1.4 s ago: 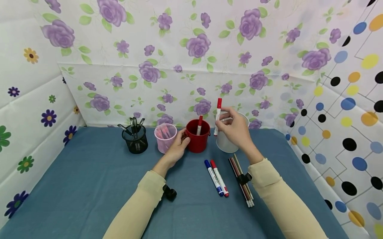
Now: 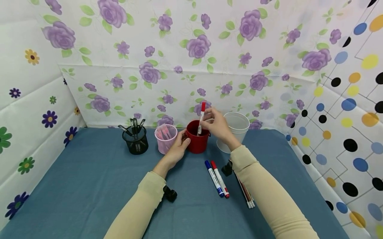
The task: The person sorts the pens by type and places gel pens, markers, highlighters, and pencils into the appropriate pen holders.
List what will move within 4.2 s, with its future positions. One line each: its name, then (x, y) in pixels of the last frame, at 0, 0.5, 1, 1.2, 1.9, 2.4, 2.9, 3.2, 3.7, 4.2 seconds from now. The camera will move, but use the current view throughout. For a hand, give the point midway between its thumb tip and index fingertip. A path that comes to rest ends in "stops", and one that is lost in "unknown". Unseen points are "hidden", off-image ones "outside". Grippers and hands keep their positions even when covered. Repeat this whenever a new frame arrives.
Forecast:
red-capped white marker: (201, 118) (201, 120) (197, 129) stops
right hand: (199, 118) (198, 120) (199, 120) (199, 121) (205, 125) (209, 139) (208, 156) (206, 163) (207, 168) (206, 172)

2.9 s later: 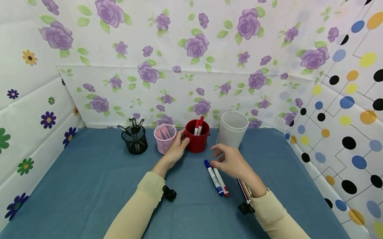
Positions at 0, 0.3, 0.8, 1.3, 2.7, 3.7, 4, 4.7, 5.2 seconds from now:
blue-capped white marker: (214, 178) (214, 178) (214, 178) (213, 177) (211, 167) (219, 146) (220, 137) (215, 116) (204, 113)
right hand: (208, 156) (206, 162) (206, 167) (205, 171) (208, 165) (216, 146) (217, 136) (212, 115) (202, 113)

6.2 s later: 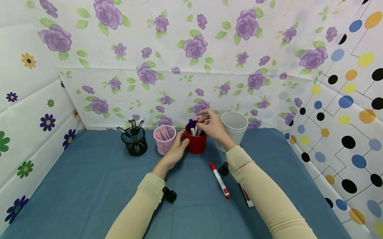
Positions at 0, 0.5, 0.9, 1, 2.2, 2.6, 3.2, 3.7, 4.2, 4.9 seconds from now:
red-capped white marker: (220, 180) (220, 180) (220, 180) (220, 180) (220, 180) (220, 180) (220, 180) (218, 178) (217, 168) (217, 144)
right hand: (195, 119) (199, 120) (203, 126) (205, 129) (214, 164) (215, 171) (214, 173) (213, 170) (212, 162) (214, 139)

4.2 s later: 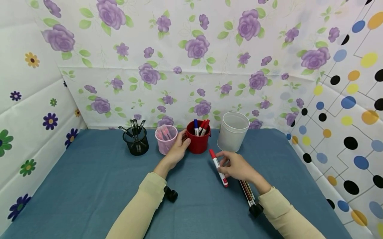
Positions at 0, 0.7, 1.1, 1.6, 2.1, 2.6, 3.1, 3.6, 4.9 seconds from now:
red-capped white marker: (219, 168) (219, 144) (219, 133) (214, 121) (208, 115) (201, 115) (198, 118) (198, 119) (195, 127)
right hand: (213, 162) (215, 139) (215, 129) (212, 118) (206, 111) (199, 112) (197, 115) (196, 116) (214, 120)

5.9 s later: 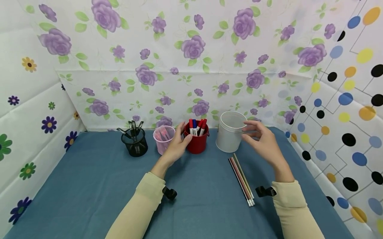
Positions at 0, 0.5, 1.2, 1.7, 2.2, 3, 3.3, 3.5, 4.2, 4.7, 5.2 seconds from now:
left hand: (186, 128) (186, 124) (191, 122) (202, 126) (214, 128) (219, 126) stops
right hand: (239, 128) (247, 131) (253, 134) (255, 136) (255, 137) (253, 139) (252, 140) (252, 140) (252, 141) (250, 143) (244, 149)

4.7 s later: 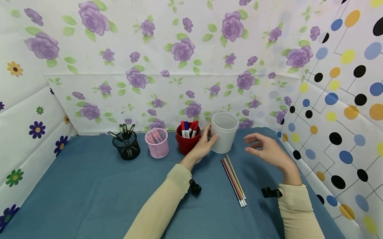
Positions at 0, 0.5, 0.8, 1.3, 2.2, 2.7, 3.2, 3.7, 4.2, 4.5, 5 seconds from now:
black pencil: (231, 183) (231, 183) (231, 183) (231, 183) (229, 182) (232, 170) (245, 145) (253, 119) (250, 96) (240, 98) (229, 107)
right hand: (241, 143) (235, 149) (231, 157) (224, 171) (223, 177) (227, 166) (240, 144) (248, 120) (243, 100) (234, 102) (225, 109)

